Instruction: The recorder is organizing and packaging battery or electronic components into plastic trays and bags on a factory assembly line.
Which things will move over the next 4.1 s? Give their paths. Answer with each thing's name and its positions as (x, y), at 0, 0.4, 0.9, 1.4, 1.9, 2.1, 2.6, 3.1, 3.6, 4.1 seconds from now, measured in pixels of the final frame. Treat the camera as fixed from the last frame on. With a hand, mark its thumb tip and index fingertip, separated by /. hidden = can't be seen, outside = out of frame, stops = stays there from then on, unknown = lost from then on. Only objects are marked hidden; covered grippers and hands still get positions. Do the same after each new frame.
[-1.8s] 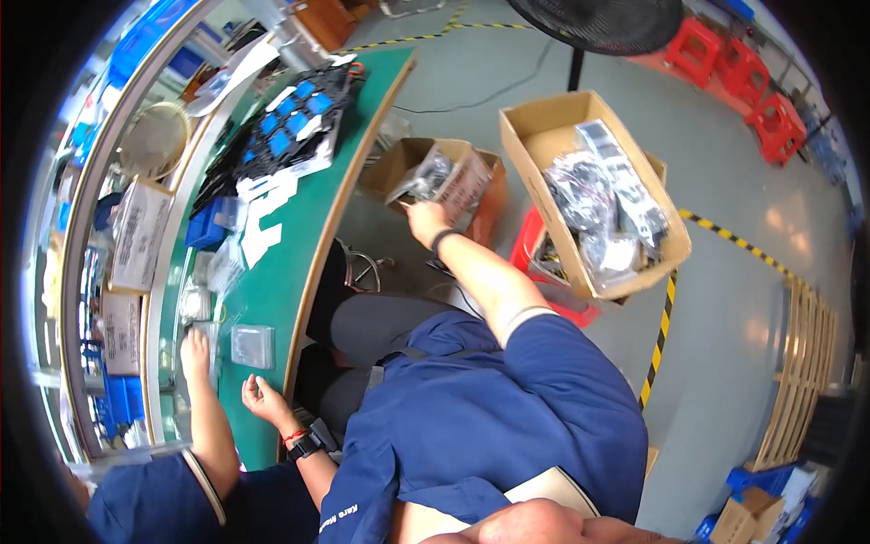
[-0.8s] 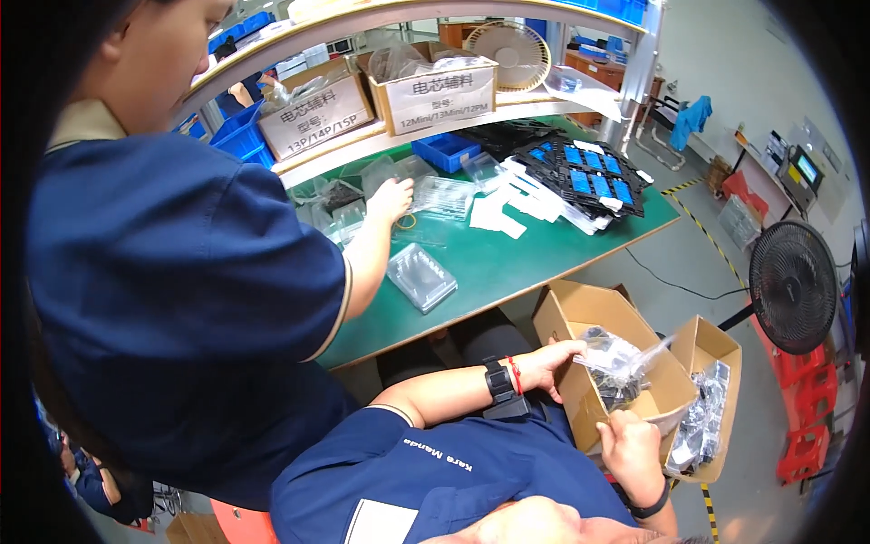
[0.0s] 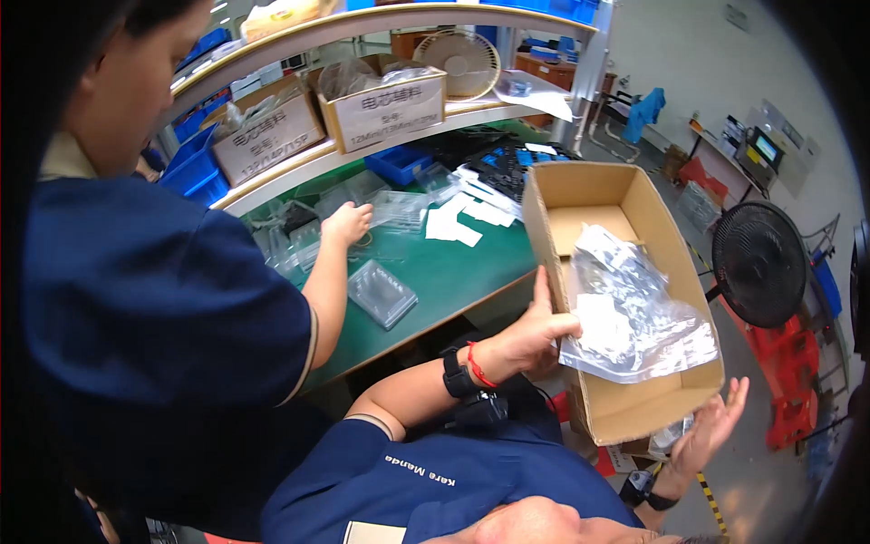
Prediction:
labeled cardboard box with plastic bags: (620, 299) (618, 250) (639, 215) (656, 251) (644, 279) (638, 277) (577, 296) (583, 327) (554, 294) (554, 294)
stack of clear plastic trays: hidden hidden hidden hidden (317, 278) (317, 278) (317, 278) (317, 278) (312, 297) (312, 290)
left hand: (575, 331)/(549, 269) (576, 252)/(541, 218) (575, 242)/(574, 236) (483, 281)/(486, 271) (456, 307)/(462, 297) (444, 318)/(450, 307) (401, 335)/(404, 325) (354, 344)/(331, 331) stops
right hand: (721, 401)/(737, 379) (687, 343)/(689, 317) (700, 296)/(692, 279) (707, 336)/(704, 329) (687, 310)/(690, 316) (681, 290)/(684, 302) (609, 319)/(612, 329) (587, 358)/(588, 364) (420, 326)/(420, 278) (407, 325)/(396, 280)

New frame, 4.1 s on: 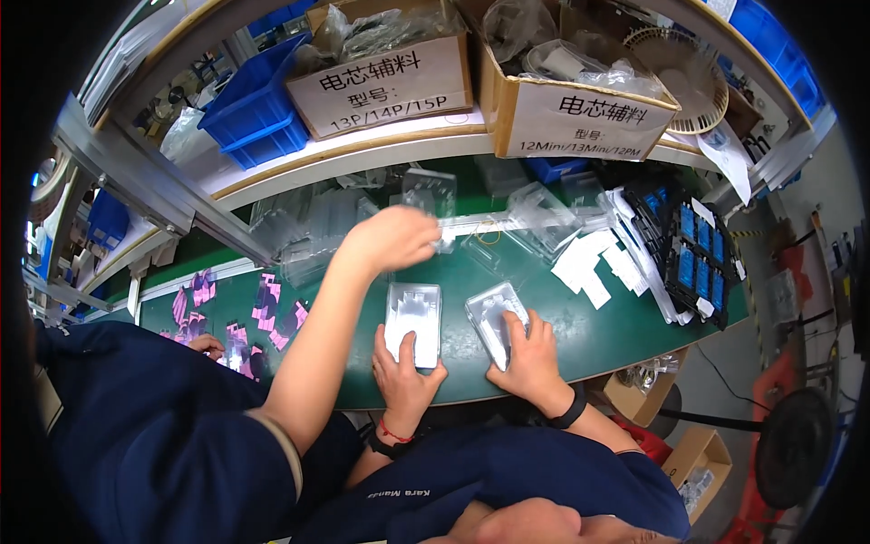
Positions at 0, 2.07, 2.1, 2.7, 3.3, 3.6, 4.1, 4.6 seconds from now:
stack of clear plastic trays: (499, 324) (446, 301) (448, 300) (455, 297) (491, 296) (489, 292) (521, 310) (511, 314)
stack of clear plastic trays: (413, 324) (438, 315) (439, 313) (455, 310) (485, 313) (486, 305) (473, 194) (474, 180)
left hand: (433, 363)/(410, 335) (463, 353)/(415, 316) (462, 353)/(415, 314) (444, 325)/(422, 302) (475, 312)/(460, 306) (482, 306)/(465, 299) (475, 192)/(451, 181) (483, 187)/(443, 170)
right hand: (498, 364)/(509, 314) (441, 325)/(462, 259) (440, 344)/(462, 275) (464, 330)/(483, 268) (507, 318)/(506, 266) (489, 323)/(502, 261) (526, 345)/(533, 283) (512, 343)/(523, 286)

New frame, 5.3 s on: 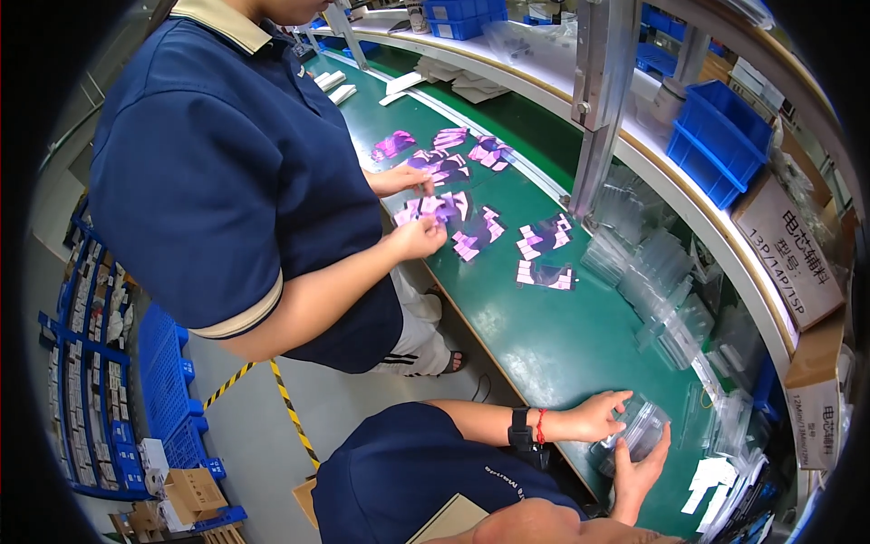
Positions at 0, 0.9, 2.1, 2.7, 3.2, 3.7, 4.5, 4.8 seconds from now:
stack of clear plastic trays: (636, 431) (642, 445) (646, 443) (660, 456) (670, 471) (668, 474) (670, 483) (665, 482)
clear plastic tray: hidden (596, 388) (577, 363) stops
left hand: (620, 428)/(629, 391) (571, 394)/(591, 375) (615, 417)/(611, 420) (611, 413)/(613, 411) (513, 253)/(466, 229) (595, 420)/(609, 410) (574, 454)/(604, 432) (572, 453)/(598, 426)
right hand: (622, 445)/(669, 424) (626, 453)/(672, 433) (635, 454)/(676, 435) (643, 458)/(682, 447) (658, 467)/(691, 475) (654, 473)/(691, 476) (652, 489)/(694, 496) (646, 486)/(688, 492)

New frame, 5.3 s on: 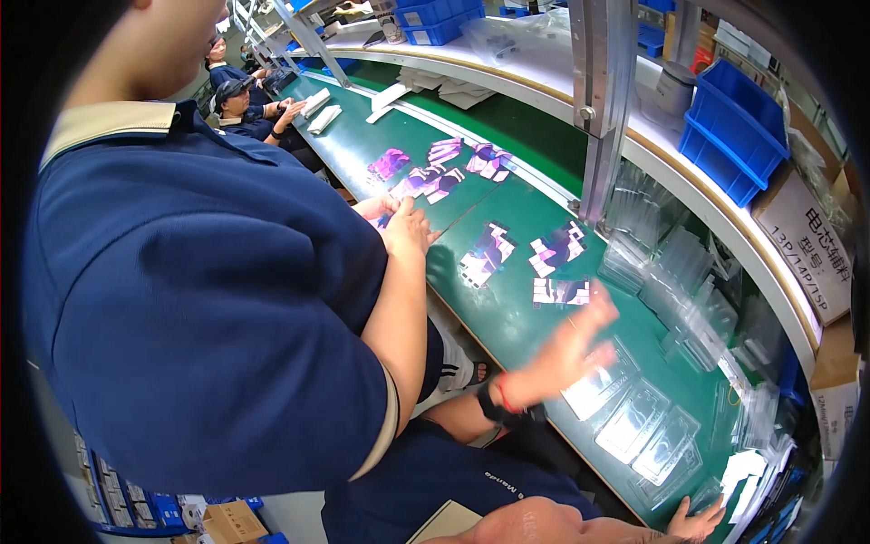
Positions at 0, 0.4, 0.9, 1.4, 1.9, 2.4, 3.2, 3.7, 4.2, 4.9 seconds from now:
blue battery cell: hidden hidden hidden hidden outside outside hidden hidden (616, 387) (602, 381)
blue battery cell: hidden hidden outside outside outside outside hidden hidden (625, 377) (642, 409)
left hand: (609, 356)/(613, 307) (595, 376)/(609, 352) (598, 464)/(618, 432) (606, 472)/(628, 452) (609, 454)/(625, 439) (611, 448)/(625, 437) (634, 463)/(638, 452) (588, 425)/(592, 415) (591, 413)/(585, 384) (607, 434)/(605, 427)
right hand: (685, 498)/(728, 500) (685, 495)/(718, 488) (658, 499)/(693, 488) (666, 496)/(700, 488) outside (761, 542)/outside (765, 535)/outside unknown

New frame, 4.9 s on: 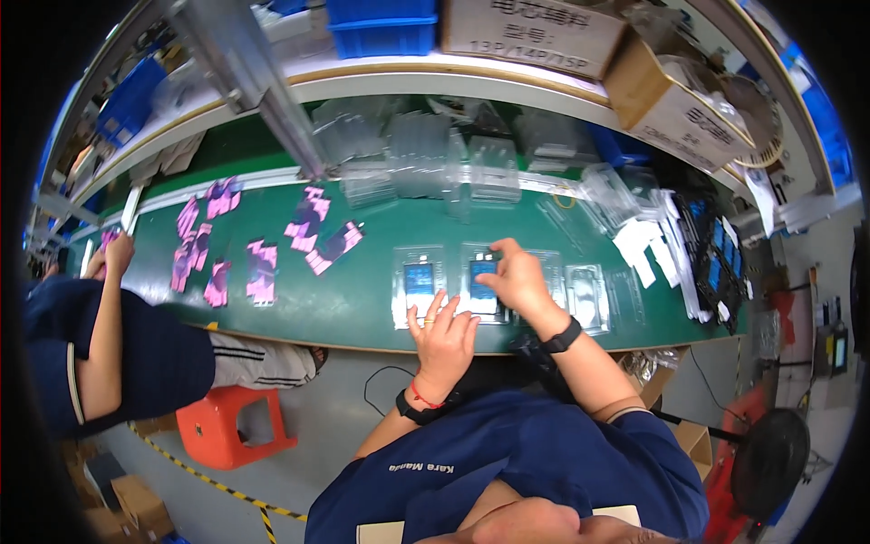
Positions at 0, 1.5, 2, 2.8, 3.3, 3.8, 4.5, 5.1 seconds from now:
blue battery cell: (483, 279) (465, 288) stops
blue battery cell: (714, 272) (682, 250) (496, 297) stops
blue battery cell: (736, 260) (736, 260) (736, 260) (727, 256) (669, 256) (539, 300) stops
blue battery cell: (728, 247) (728, 247) (728, 247) (728, 247) (728, 247) (728, 247) (728, 247) (750, 245)
left hand: (474, 322)/(467, 319) (529, 327)/(529, 321) (526, 336)/(523, 313) (562, 346)/(568, 322) (566, 343)/(571, 312) (560, 342)/(571, 314) (569, 343)/(584, 316) (585, 347)/(595, 326)
right hand: (481, 279)/(495, 250) (684, 244)/(686, 242) (626, 247)/(647, 231) (721, 249)/(729, 253) (680, 248)/(684, 250) (700, 235)/(709, 245) (730, 242)/(738, 248) (744, 243)/(748, 248)

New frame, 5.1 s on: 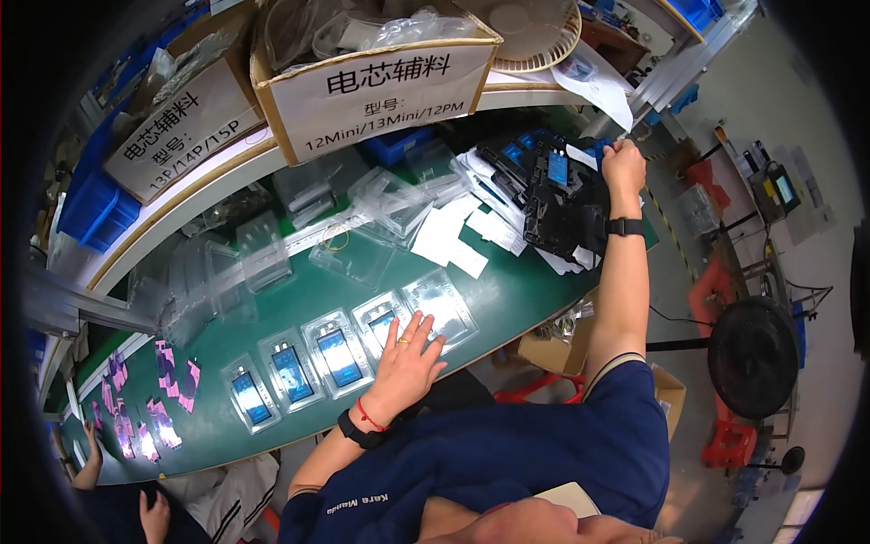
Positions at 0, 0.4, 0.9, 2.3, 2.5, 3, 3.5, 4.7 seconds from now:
clear plastic tray: hidden hidden hidden (310, 180) (309, 181) (407, 273) (448, 304) (448, 304)
blue battery cell: (604, 154) (442, 309) (396, 333) stops
blue battery cell: (557, 169) (557, 169) (557, 169) (557, 169) (557, 169) (557, 169) (557, 169) (447, 306)
left hand: (442, 366)/(442, 342) (438, 365)/(435, 327) (431, 373)/(429, 338) (436, 373)/(431, 337) (434, 375)/(431, 337) (419, 380)/(415, 344) (435, 390)/(440, 355) (448, 373)/(454, 333)
right hand: (603, 152)/(612, 153) (446, 306)/(457, 299) (408, 285)/(418, 275) (294, 196)/(299, 150) (294, 193)/(298, 144) (418, 298)/(421, 260) (566, 193)/(584, 192) (448, 308)/(464, 293)

